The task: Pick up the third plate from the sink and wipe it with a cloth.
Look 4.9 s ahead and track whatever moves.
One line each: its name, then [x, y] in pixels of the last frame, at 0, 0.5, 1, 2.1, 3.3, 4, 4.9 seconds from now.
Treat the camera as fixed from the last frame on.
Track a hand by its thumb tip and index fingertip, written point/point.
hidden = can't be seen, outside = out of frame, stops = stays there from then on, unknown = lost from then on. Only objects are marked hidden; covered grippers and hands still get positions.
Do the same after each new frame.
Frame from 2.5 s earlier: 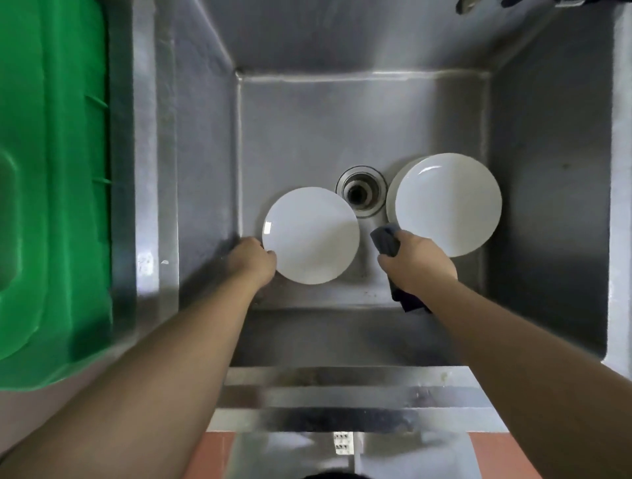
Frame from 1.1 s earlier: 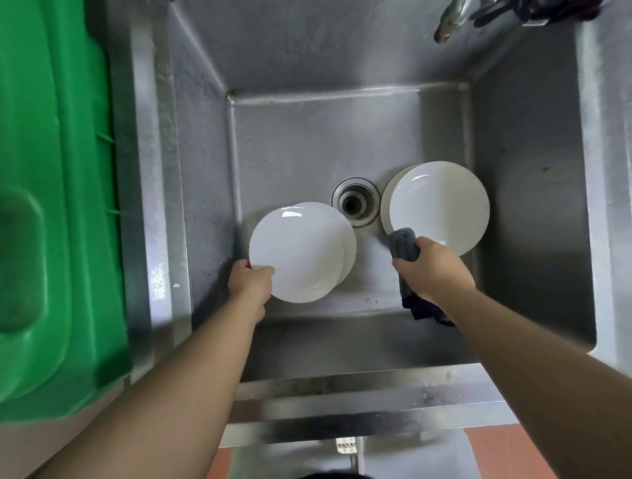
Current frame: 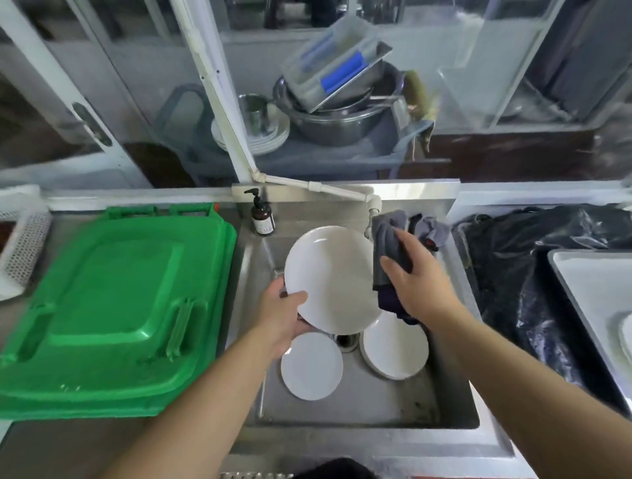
white round plate: [334, 279] [424, 237] [399, 171] [303, 122] [361, 153] [352, 124] [345, 130]
gray and purple cloth: [391, 262] [400, 222] [427, 99] [385, 125] [436, 128] [409, 162] [390, 186]
left hand: [305, 296]/[304, 277] [376, 263]/[390, 234] [353, 208]/[361, 165] [268, 174]/[252, 120] [292, 169]/[308, 150] [322, 184]/[325, 158] [304, 180]/[306, 141]
right hand: [385, 256]/[389, 230] [397, 243]/[385, 216] [436, 81]/[433, 49] [380, 83]/[406, 69] [425, 89]/[423, 86] [414, 116]/[414, 129] [386, 160]/[434, 133]

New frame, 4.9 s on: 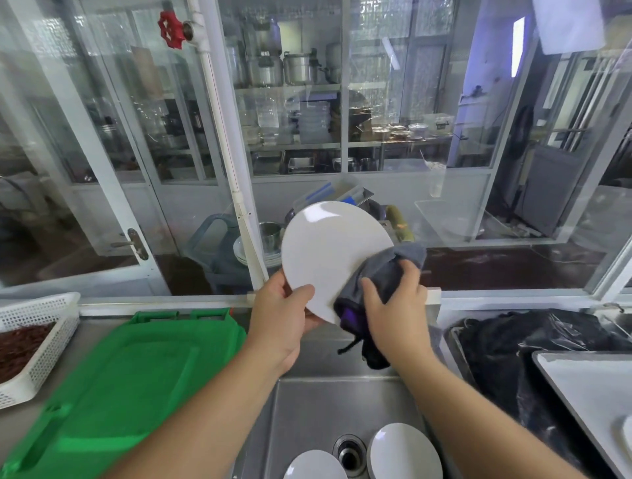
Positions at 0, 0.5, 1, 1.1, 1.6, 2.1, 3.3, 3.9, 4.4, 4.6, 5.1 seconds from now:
white round plate: [338, 261] [358, 285] [326, 258] [336, 259] [337, 269] [329, 260] [349, 294] [348, 302] [323, 296] [315, 295] [336, 333]
gray and purple cloth: [370, 294] [335, 260] [350, 297] [334, 299] [363, 245] [353, 313] [391, 348] [394, 364] [406, 346] [412, 313] [311, 255]
left hand: [312, 291]/[314, 267] [326, 310]/[337, 283] [306, 290]/[310, 262] [314, 296]/[320, 269] [315, 299]/[316, 273] [305, 291]/[310, 257] [314, 338]/[342, 292] [295, 296]/[313, 297] [292, 308]/[294, 294] [290, 307]/[295, 294] [323, 322]/[331, 315]
right hand: [365, 277]/[395, 261] [336, 255]/[330, 240] [352, 288]/[350, 269] [335, 290]/[330, 270] [362, 230]/[361, 216] [355, 287]/[352, 279] [387, 286]/[360, 291] [395, 297]/[369, 296] [408, 294]/[381, 317] [415, 273]/[404, 281] [313, 282]/[302, 255]

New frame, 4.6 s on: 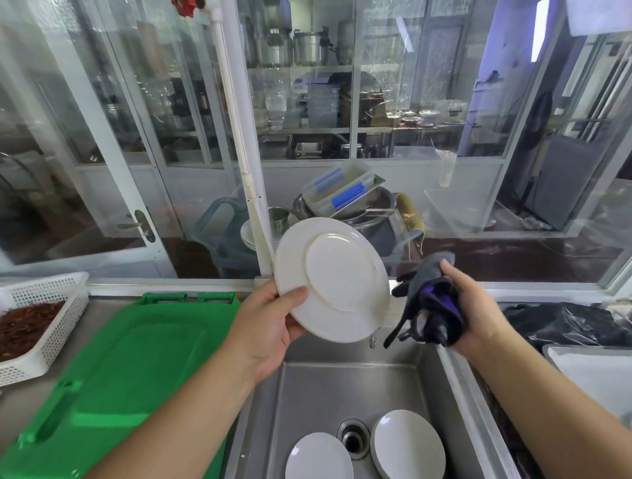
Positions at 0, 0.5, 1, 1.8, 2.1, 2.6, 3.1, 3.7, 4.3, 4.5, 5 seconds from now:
white round plate: [332, 281] [354, 319] [347, 272] [347, 259] [351, 269] [365, 287] [357, 269] [363, 273] [365, 273] [364, 282] [360, 279]
gray and purple cloth: [431, 302] [331, 239] [380, 229] [394, 309] [420, 295] [429, 295] [396, 315] [425, 286] [416, 304] [426, 294] [399, 302]
left hand: [306, 292]/[311, 279] [341, 308]/[350, 301] [334, 295]/[333, 279] [328, 291]/[331, 269] [315, 264]/[321, 246] [335, 281]/[347, 269] [353, 295]/[352, 281] [329, 282]/[339, 265] [344, 289]/[347, 276] [326, 280]/[343, 272] [340, 284]/[339, 269]
right hand: [436, 261]/[423, 269] [332, 267]/[321, 238] [371, 201]/[371, 193] [403, 262]/[375, 271] [417, 248]/[392, 258] [422, 245]/[407, 260] [415, 265]/[388, 281] [430, 237]/[414, 249] [426, 257]/[408, 270] [425, 247]/[410, 261] [410, 275]/[416, 272]

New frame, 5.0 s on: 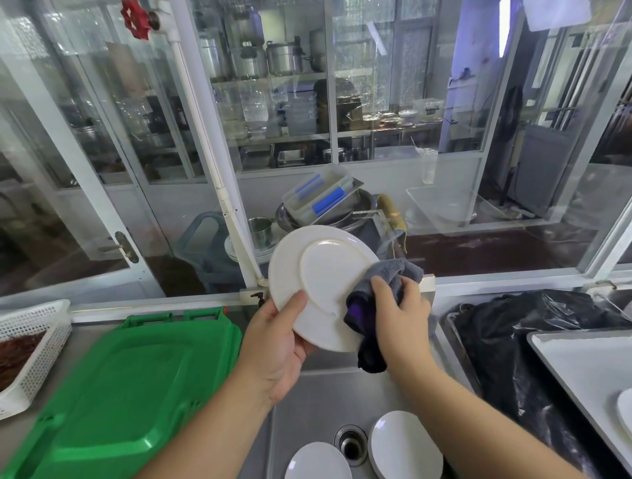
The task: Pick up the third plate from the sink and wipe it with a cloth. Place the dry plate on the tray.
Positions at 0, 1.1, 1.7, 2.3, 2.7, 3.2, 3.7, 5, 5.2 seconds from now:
white round plate: [327, 287] [320, 283] [336, 289] [308, 254] [342, 259] [352, 290] [353, 311] [467, 422] outside
gray and purple cloth: [370, 306] [357, 271] [359, 253] [345, 349] [380, 292] [422, 319] [408, 365] outside outside
left hand: [306, 294]/[307, 279] [300, 291]/[309, 277] [315, 299]/[319, 282] [299, 277]/[299, 260] [328, 301]/[320, 326] [307, 328]/[346, 301] [306, 313]/[309, 277] [393, 382]/[407, 374] [483, 424]/[500, 417]
right hand: [377, 278]/[386, 275] [352, 283]/[352, 262] [353, 243]/[357, 228] [347, 306]/[347, 321] [381, 256]/[368, 266] [402, 252]/[378, 269] [404, 305]/[386, 322] [556, 451]/[555, 456] outside

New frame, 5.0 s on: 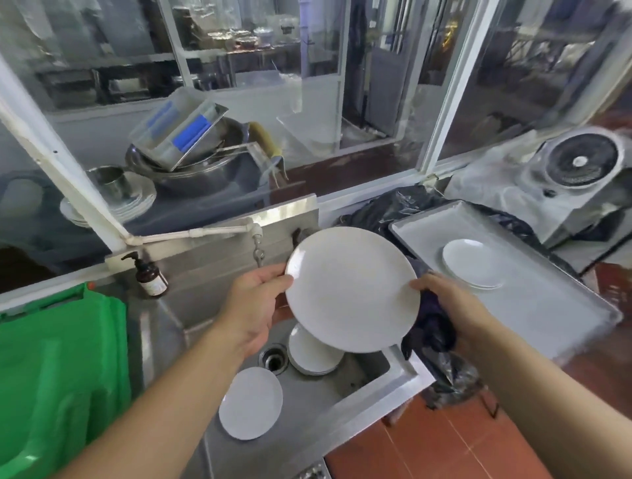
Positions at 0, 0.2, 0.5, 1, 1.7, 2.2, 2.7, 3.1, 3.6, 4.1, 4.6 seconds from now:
white round plate: [353, 289] [417, 297] [515, 324] [555, 318] [524, 273] [496, 264] [475, 266] [472, 266] [469, 270] [469, 268] [467, 264]
gray and purple cloth: [431, 318] [515, 330] outside outside [597, 268] [544, 251] [516, 252] [511, 248] [504, 248] [518, 250] [541, 249]
left hand: [291, 281]/[302, 270] [364, 287]/[374, 277] [476, 309]/[480, 300] [530, 299]/[533, 290] [505, 260]/[500, 255] [484, 263]/[482, 255] [460, 266]/[457, 258] [450, 264]/[444, 262] [448, 265]/[448, 263] [447, 266]/[442, 264] [464, 264]/[460, 261]
right hand: [410, 285]/[409, 288] [493, 305]/[487, 304] [614, 339]/[602, 320] outside [580, 259]/[582, 247] [536, 248]/[533, 241] [510, 249]/[506, 243] [509, 249]/[504, 242] [509, 251]/[499, 246] [518, 247]/[515, 242] [540, 243]/[534, 233]

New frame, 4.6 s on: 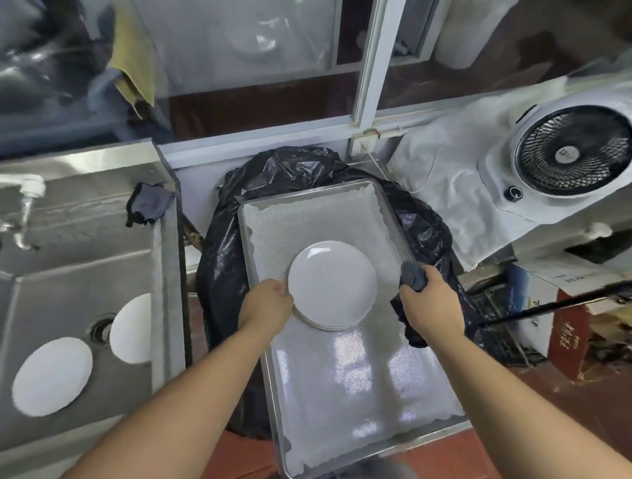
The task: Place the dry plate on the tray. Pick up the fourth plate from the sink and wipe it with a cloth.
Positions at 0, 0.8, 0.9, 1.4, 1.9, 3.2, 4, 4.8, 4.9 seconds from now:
gray and purple cloth: [409, 296] [305, 415] [261, 442] outside outside outside [83, 379] stops
left hand: [285, 294]/[287, 287] outside outside outside outside outside [3, 396]/[5, 390] [21, 392]/[22, 387] [15, 393]/[19, 385]
right hand: [408, 288]/[414, 268] [298, 413]/[279, 396] [251, 447]/[232, 422] outside outside outside [80, 373]/[91, 363] stops

